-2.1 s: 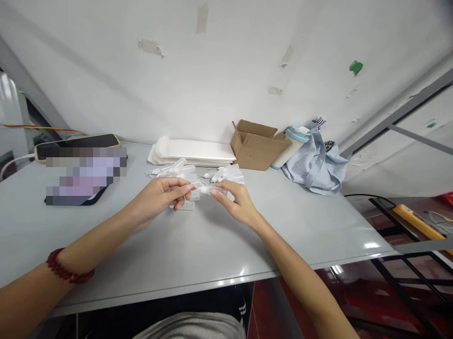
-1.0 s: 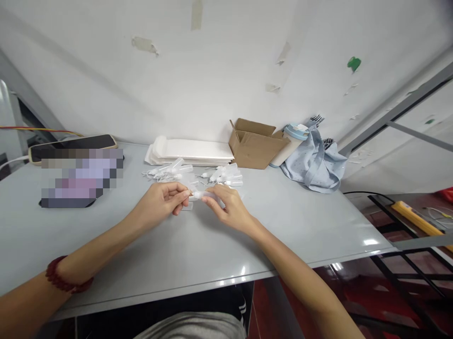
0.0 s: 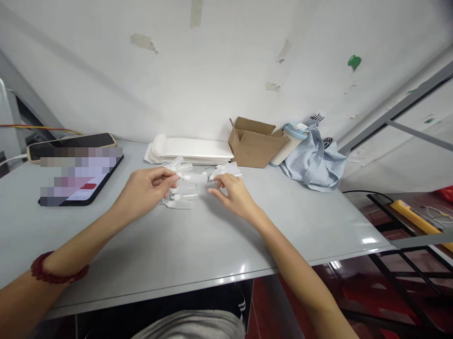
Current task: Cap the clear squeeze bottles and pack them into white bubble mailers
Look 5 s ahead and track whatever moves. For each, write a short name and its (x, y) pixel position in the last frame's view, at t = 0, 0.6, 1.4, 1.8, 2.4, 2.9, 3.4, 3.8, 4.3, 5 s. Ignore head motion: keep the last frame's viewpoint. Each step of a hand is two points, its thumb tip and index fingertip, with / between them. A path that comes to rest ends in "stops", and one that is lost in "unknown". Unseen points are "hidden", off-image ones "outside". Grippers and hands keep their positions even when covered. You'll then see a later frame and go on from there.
clear squeeze bottle with white cap: (193, 178) (180, 171) hidden hidden hidden hidden hidden hidden hidden hidden
clear squeeze bottle with white cap: hidden (224, 179) (223, 179) (215, 184) (213, 186) (212, 186) (211, 188) (208, 190) (205, 193) (204, 194)
left hand: (181, 178)/(179, 183) (167, 173)/(166, 172) (185, 183)/(185, 183) (197, 195)/(195, 198) (196, 189)/(191, 197) (195, 191)/(193, 191) (193, 191)/(191, 186) (194, 193)/(189, 188) (192, 193)/(188, 190) (194, 197)/(194, 188)
right hand: (209, 191)/(211, 183) (221, 194)/(222, 187) (223, 176)/(221, 180) (215, 180)/(214, 183) (214, 179)/(212, 185) (215, 180)/(212, 185) (213, 182)/(210, 188) (208, 186)/(206, 191) (205, 189)/(202, 192) (204, 190)/(203, 190)

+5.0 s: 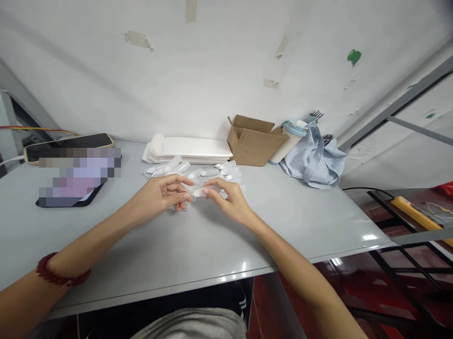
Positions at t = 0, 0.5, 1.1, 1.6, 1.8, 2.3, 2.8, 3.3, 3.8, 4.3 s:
clear squeeze bottle with white cap: (203, 193) (202, 187) (174, 164) stops
clear squeeze bottle with white cap: hidden hidden hidden (215, 188) (215, 188) (214, 189) (213, 189) (212, 193) stops
left hand: (193, 196)/(193, 187) (191, 190)/(186, 197) (167, 175)/(164, 170) (170, 179)/(169, 174) (172, 179)/(170, 174) (173, 180)/(173, 174) (175, 181)/(175, 175) (186, 187)/(185, 182) (188, 185)/(188, 174) (189, 189)/(191, 185)
right hand: (203, 189)/(202, 190) (205, 186)/(203, 185) (216, 191)/(206, 182) (215, 190)/(208, 190) (215, 188)/(206, 190) (214, 185)/(204, 183) (209, 196)/(208, 191) (205, 190)/(203, 190) stops

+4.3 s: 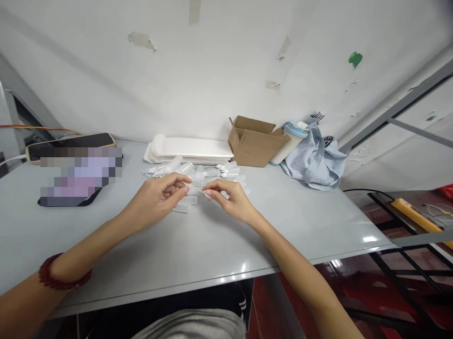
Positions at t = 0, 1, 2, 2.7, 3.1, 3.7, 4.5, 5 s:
clear squeeze bottle with white cap: (214, 197) (215, 195) (213, 200) (215, 201) (213, 206) (211, 208) (210, 202) (208, 193)
left hand: (190, 189)/(192, 185) (194, 190)/(192, 192) (198, 199)/(197, 203) (200, 201)/(198, 206) (200, 206)/(199, 212) (201, 208)/(199, 217) (202, 202)/(199, 210) (196, 195)/(192, 202)
right hand: (207, 191)/(203, 194) (209, 186)/(205, 190) (206, 190)/(202, 195) (207, 189)/(204, 194) (204, 195)/(200, 199) (204, 197)/(199, 201) (204, 192)/(201, 197) (209, 180)/(206, 187)

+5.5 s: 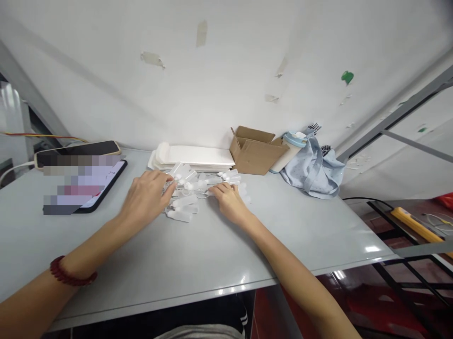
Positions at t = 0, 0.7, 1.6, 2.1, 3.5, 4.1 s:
clear squeeze bottle with white cap: (217, 190) (215, 190) (214, 197) (214, 197) (215, 211) (217, 203)
left hand: (175, 183)/(173, 184) (190, 194)/(193, 183) (199, 197)/(199, 201) (199, 197)/(199, 202) (198, 210)/(200, 220) (200, 205)/(200, 208)
right hand: (224, 197)/(207, 192) (214, 190)/(208, 188) (211, 192)/(211, 198) (212, 193)/(212, 200) (210, 205)/(213, 212) (211, 198)/(215, 203)

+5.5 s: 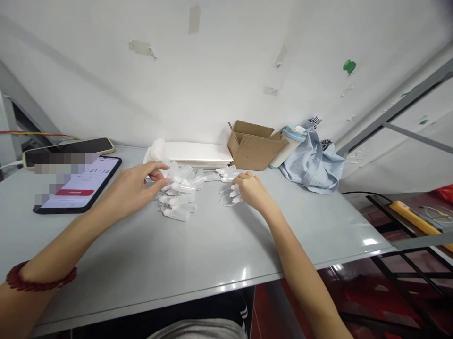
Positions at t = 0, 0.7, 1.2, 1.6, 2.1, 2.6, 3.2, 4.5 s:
clear squeeze bottle with white cap: (240, 187) (234, 189) (212, 193) (211, 193) (213, 194) (211, 205) (211, 208) (206, 199)
left hand: (170, 178)/(169, 171) (182, 186)/(184, 182) (192, 200)/(197, 188) (192, 198)/(194, 200) (189, 195)/(195, 200) (194, 202)/(194, 211) (194, 206)/(197, 212) (188, 196)/(192, 200)
right hand: (245, 187)/(233, 187) (231, 190)/(224, 190) (210, 196)/(202, 194) (210, 196)/(201, 191) (212, 190)/(204, 186) (205, 199)/(201, 198) (205, 202)/(202, 199) (206, 198)/(203, 196)

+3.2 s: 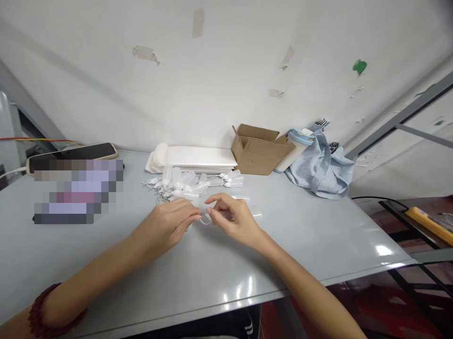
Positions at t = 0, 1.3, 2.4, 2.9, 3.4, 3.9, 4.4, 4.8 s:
clear squeeze bottle with white cap: (215, 217) (210, 208) hidden hidden hidden hidden hidden hidden
clear squeeze bottle with white cap: (252, 216) (252, 216) (234, 211) (221, 211) (220, 209) (219, 212) (216, 214) (214, 216)
left hand: (197, 215)/(200, 221) (191, 205)/(195, 209) (190, 202)/(193, 204) (197, 212)/(200, 208) (197, 211)/(199, 214) (197, 211)/(200, 215) (197, 213)/(200, 218) (197, 214)/(202, 221)
right hand: (208, 210)/(205, 207) (209, 206)/(207, 204) (233, 215)/(230, 213) (219, 216)/(212, 212) (216, 213)/(208, 208) (215, 215)/(207, 210) (213, 215)/(204, 213) (213, 215)/(203, 216)

